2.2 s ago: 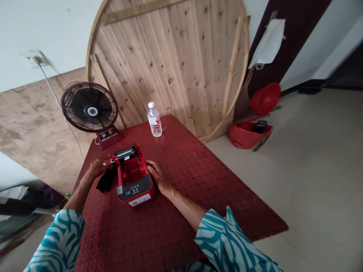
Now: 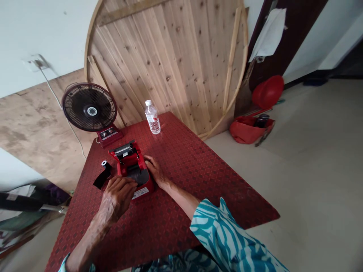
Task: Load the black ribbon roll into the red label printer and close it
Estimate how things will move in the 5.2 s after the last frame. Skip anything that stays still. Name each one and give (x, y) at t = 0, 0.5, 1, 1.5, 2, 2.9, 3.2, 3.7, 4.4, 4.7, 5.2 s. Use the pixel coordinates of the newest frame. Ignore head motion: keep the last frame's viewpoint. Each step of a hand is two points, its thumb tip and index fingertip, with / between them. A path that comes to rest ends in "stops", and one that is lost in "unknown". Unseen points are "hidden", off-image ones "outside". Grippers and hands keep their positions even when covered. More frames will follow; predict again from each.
red label printer: (134, 175) (133, 175) (133, 177) (136, 178) (137, 177) stops
black ribbon roll: hidden hidden hidden hidden hidden hidden hidden hidden (104, 165) (100, 157) (115, 164)
left hand: (135, 188)/(139, 187) (135, 192)/(139, 187) (117, 173)/(115, 167) (122, 178)/(121, 167) (117, 180)/(118, 172) (123, 186)/(121, 170) (122, 186)/(121, 169) (135, 173)/(139, 170) (107, 169)/(110, 154) (102, 157)/(103, 152) (114, 160)/(115, 156)
right hand: (146, 161)/(143, 156) (141, 150)/(139, 157) (144, 164)/(143, 157) (145, 165)/(145, 158) (152, 168)/(150, 164) stops

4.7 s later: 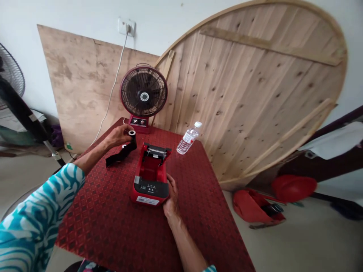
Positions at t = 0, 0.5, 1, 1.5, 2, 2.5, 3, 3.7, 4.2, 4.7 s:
black ribbon roll: (132, 138) (135, 151) stops
black ribbon roll: (123, 152) (124, 151) (125, 150) (141, 158) (147, 166) (153, 173) (154, 173) hidden hidden hidden
left hand: (131, 138)/(134, 133) (135, 146)/(136, 143) (125, 154)/(128, 150) (136, 162)/(140, 158) (150, 173)/(152, 172) (151, 181)/(155, 173) (153, 188)/(155, 189) (149, 200)/(155, 195) (140, 168)/(137, 159) (141, 170)/(139, 160)
right hand: (167, 181)/(166, 175) (167, 181)/(165, 175) (167, 181)/(165, 175) (167, 180)/(165, 173) (168, 180)/(165, 173) (167, 179)/(165, 173) (167, 180)/(165, 174) (173, 164)/(167, 166) (168, 173)/(168, 167) (169, 175)/(166, 169)

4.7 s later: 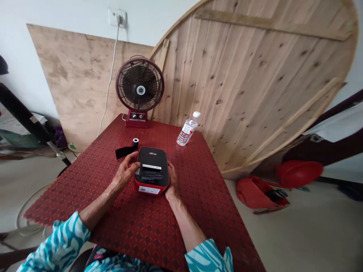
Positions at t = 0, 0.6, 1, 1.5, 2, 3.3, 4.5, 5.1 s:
black ribbon roll: (136, 144) (136, 144) (136, 144) (136, 144) (136, 144) (136, 144) (128, 137) (140, 152)
left hand: (140, 162)/(139, 153) (137, 168)/(138, 157) (138, 169)/(139, 156) (137, 171)/(140, 155) (145, 161)/(151, 157) (123, 144)/(124, 140) (129, 138)/(131, 133) (151, 162)/(154, 160)

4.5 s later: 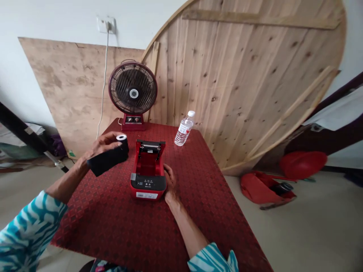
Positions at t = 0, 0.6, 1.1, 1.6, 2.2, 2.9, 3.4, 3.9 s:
black ribbon roll: (122, 144) (136, 157) (146, 167) (147, 167) (147, 167) hidden hidden hidden
left hand: (123, 144)/(125, 139) (149, 167)/(151, 164) (148, 166)/(151, 163) (148, 179)/(149, 179) (144, 193)/(149, 189) (133, 166)/(133, 160) (136, 167)/(136, 159) (134, 172)/(137, 159)
right hand: (164, 171)/(162, 165) (163, 170)/(161, 164) (164, 170)/(161, 164) (164, 171)/(161, 165) (168, 148)/(163, 143) (164, 166)/(164, 160) (165, 167)/(163, 160) (166, 169)/(163, 162)

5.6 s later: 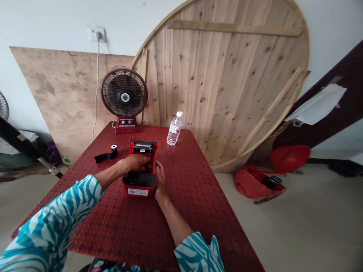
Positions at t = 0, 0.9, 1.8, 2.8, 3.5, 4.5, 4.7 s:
black ribbon roll: (114, 150) hidden (114, 151) hidden (140, 166) stops
left hand: (143, 170)/(148, 166) (125, 144)/(128, 140) (114, 153)/(115, 152) unknown
right hand: (157, 168)/(155, 162) (158, 168)/(156, 163) (158, 167)/(155, 163) (157, 167)/(154, 161) (157, 167)/(154, 162) (157, 168)/(154, 163) (160, 156)/(157, 152)

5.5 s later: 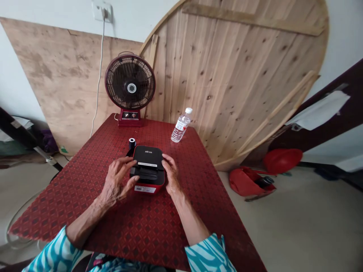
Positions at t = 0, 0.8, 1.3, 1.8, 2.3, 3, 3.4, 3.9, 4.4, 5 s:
black ribbon roll: (132, 144) (132, 144) (132, 144) (132, 144) (132, 144) (132, 144) (132, 144) (132, 144) (132, 144) (125, 134)
black ribbon roll: (147, 163) (147, 163) (147, 163) (147, 163) (148, 161) (148, 162) (151, 156) (119, 141) (124, 143) (124, 143)
left hand: (136, 177)/(138, 164) (130, 167)/(131, 157) (132, 169)/(135, 156) (134, 169)/(136, 156) (144, 155)/(149, 156) (146, 164)/(152, 166) (144, 159)/(152, 154) (119, 144)/(119, 140) (122, 140)/(124, 137) (126, 136)/(124, 131)

